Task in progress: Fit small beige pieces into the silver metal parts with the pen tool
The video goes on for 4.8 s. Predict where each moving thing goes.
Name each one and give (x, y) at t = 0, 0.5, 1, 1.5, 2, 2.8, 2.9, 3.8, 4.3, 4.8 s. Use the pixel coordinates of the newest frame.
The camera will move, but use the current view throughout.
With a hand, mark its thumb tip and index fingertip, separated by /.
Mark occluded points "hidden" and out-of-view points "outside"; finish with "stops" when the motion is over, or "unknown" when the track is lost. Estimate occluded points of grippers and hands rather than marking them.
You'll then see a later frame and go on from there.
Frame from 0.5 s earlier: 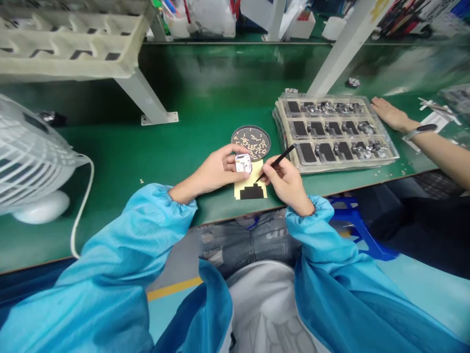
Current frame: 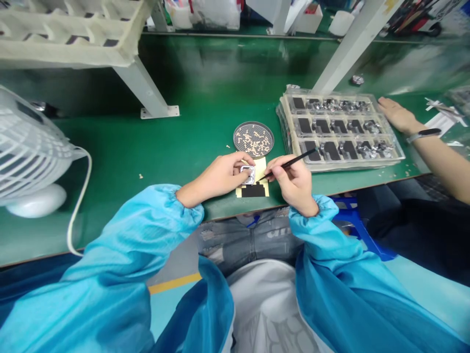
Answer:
black pen-like tweezers: (288, 164) (286, 164) (286, 164) (281, 170) (283, 171) (286, 173) (286, 173) (282, 172) (281, 168) (287, 167)
silver and purple housing: (248, 175) (247, 176) (248, 176) (247, 175) (247, 173) (248, 168) (249, 167) (248, 166) (245, 168) (242, 165)
left hand: (249, 175)/(254, 167) (251, 175)/(254, 167) (251, 176)/(255, 167) (251, 173)/(254, 166) (252, 170)/(254, 163) (255, 161)/(257, 154) (256, 162)/(257, 154) (253, 161)/(255, 152) (250, 161)/(253, 154) (248, 153)/(251, 150)
right hand: (271, 167)/(270, 168) (266, 169)/(265, 167) (266, 168)/(265, 166) (262, 173)/(260, 169) (265, 172)/(263, 169) (267, 172)/(265, 169) (267, 172)/(265, 169) (264, 171)/(261, 168) (265, 167)/(263, 164) (268, 167)/(266, 165)

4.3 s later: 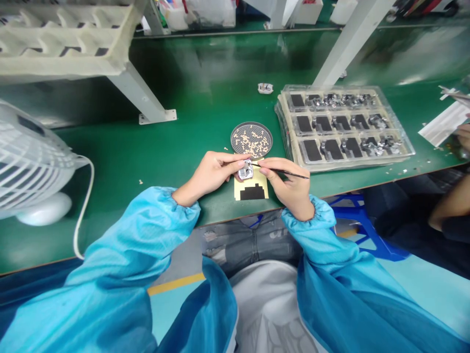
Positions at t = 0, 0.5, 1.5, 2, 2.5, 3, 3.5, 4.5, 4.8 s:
black pen-like tweezers: (279, 171) (285, 170) (286, 164) (430, 120) (387, 136) (388, 132) (374, 119) (236, 122) (241, 127)
silver and purple housing: (245, 170) (243, 166) (241, 165) (239, 162) (239, 162) (241, 165) (240, 167) (221, 161) (217, 155)
small silver metal insert: hidden hidden hidden hidden (370, 144) (369, 144) (331, 142) (224, 139) (222, 130)
left hand: (248, 164)/(251, 156) (245, 157)/(249, 152) (245, 166)/(247, 147) (251, 167)/(243, 156) (251, 164)/(244, 151) (251, 166)/(247, 153) (250, 165)/(249, 155) (226, 134)/(228, 149) (219, 126)/(225, 147)
right hand: (263, 170)/(260, 168) (265, 170)/(264, 168) (268, 166)/(264, 167) (402, 127)/(386, 130) (371, 150)/(373, 144) (375, 146)/(380, 130) (362, 127)/(353, 120) (219, 129)/(218, 129) (223, 134)/(226, 137)

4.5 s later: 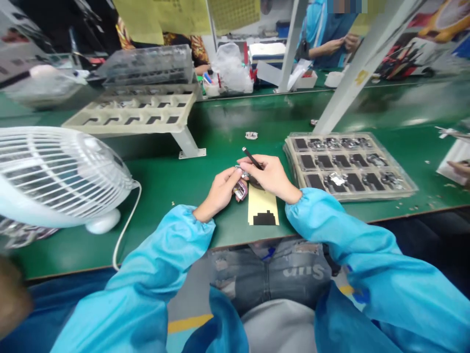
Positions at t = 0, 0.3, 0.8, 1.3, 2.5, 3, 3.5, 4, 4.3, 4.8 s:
black pen-like tweezers: (253, 161) (257, 164) (264, 161) (255, 170) (257, 166) (263, 163) (261, 164) (258, 166) stops
silver and purple housing: (240, 189) (237, 182) (234, 169) (237, 171) (242, 167) stops
small silver metal insert: (243, 173) (242, 165) (246, 162) (241, 168) stops
left hand: (246, 170)/(245, 180) (241, 163)/(243, 179) (236, 169)/(238, 163) (234, 164)/(239, 163) (246, 177)/(240, 157) (248, 177)/(242, 160) (248, 177)/(245, 162) (248, 175)/(247, 167) stops
right hand: (241, 166)/(239, 165) (242, 169)/(244, 171) (250, 162)/(252, 170) (241, 172)/(248, 182) (245, 167)/(251, 177) (246, 169)/(253, 171) (245, 169)/(248, 166) (246, 172)/(245, 168) (245, 173)/(245, 170) (243, 171)/(244, 166)

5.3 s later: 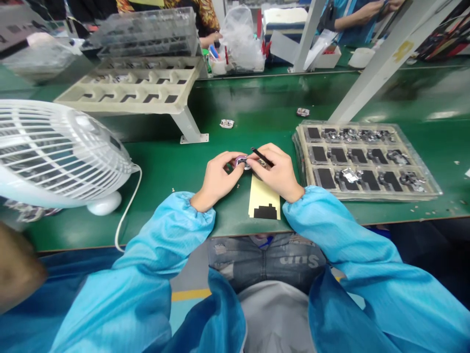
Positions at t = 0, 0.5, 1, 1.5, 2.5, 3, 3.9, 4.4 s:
black pen-like tweezers: (264, 159) (255, 161) (270, 151) (278, 182) (304, 192) (313, 189) (296, 187) (297, 186)
silver and purple housing: (242, 162) (241, 163) (230, 147) (217, 130) stops
silver and purple housing: (227, 124) (227, 124) (227, 124) (243, 143) (264, 191) (260, 190) (257, 190) (257, 187)
left hand: (244, 164)/(248, 158) (245, 167)/(249, 163) (237, 120)/(231, 111) (246, 148)/(239, 134) (262, 200)/(271, 182) (266, 193)/(268, 184) (265, 189)/(268, 184) (266, 184)/(270, 179)
right hand: (251, 159)/(250, 159) (249, 166)/(248, 164) (267, 155)/(264, 153) (280, 171)/(276, 178) (288, 194)/(291, 192) (291, 189)/(296, 187) (277, 188)/(279, 186) (280, 188)/(283, 186)

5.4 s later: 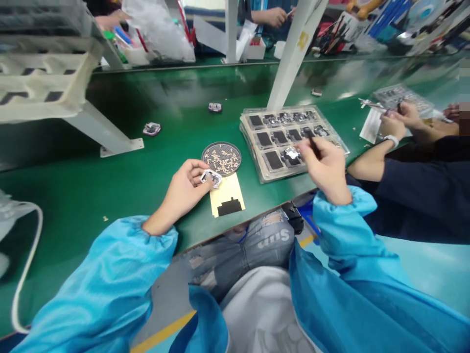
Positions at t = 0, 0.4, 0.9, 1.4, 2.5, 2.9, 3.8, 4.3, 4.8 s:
black pen-like tweezers: (314, 148) (297, 144) (246, 177) (231, 168) (230, 166) (234, 163) (228, 172) (223, 162) (237, 169)
silver and purple housing: (211, 178) (209, 185) (200, 178) (203, 175) (206, 176) (209, 175) (203, 179) (200, 174) hidden
small silver metal insert: (292, 153) (292, 157) (235, 183) (219, 171) (217, 173) (217, 173) (212, 175) (208, 173) hidden
left hand: (218, 182)/(209, 170) (221, 180)/(216, 176) (195, 162)/(208, 165) (200, 169)/(210, 163) (219, 181)/(216, 167) (221, 179)/(218, 174) (210, 179)/(216, 174) (205, 174)/(208, 166) (179, 116)/(172, 113)
right hand: (298, 149)/(293, 152) (289, 159)/(294, 155) (234, 180)/(239, 175) (213, 176)/(222, 183) (213, 179)/(221, 172) (213, 178)/(224, 174) (217, 176)/(216, 174) (218, 165)/(219, 164) (231, 174)/(236, 181)

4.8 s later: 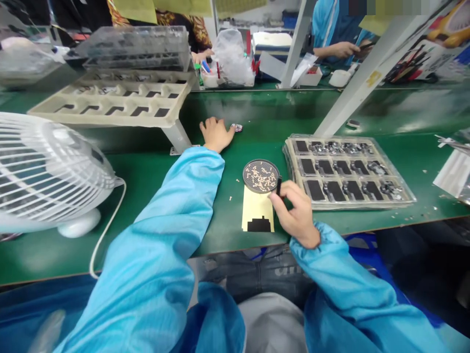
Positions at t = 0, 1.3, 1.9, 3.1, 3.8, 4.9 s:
black pen-like tweezers: (278, 189) (289, 195) (280, 203) (281, 195) (279, 197) (388, 158)
silver and purple housing: (237, 127) (246, 203) stops
left hand: (233, 129)/(227, 126) (253, 214)/(254, 196) (250, 200)/(254, 195) (250, 197)/(257, 191) (250, 196)/(257, 192) (257, 198)/(252, 191)
right hand: (271, 193)/(274, 201) (278, 194)/(282, 194) (264, 204)/(268, 200) (266, 198)/(270, 194) (268, 199)/(272, 199) (382, 160)/(391, 164)

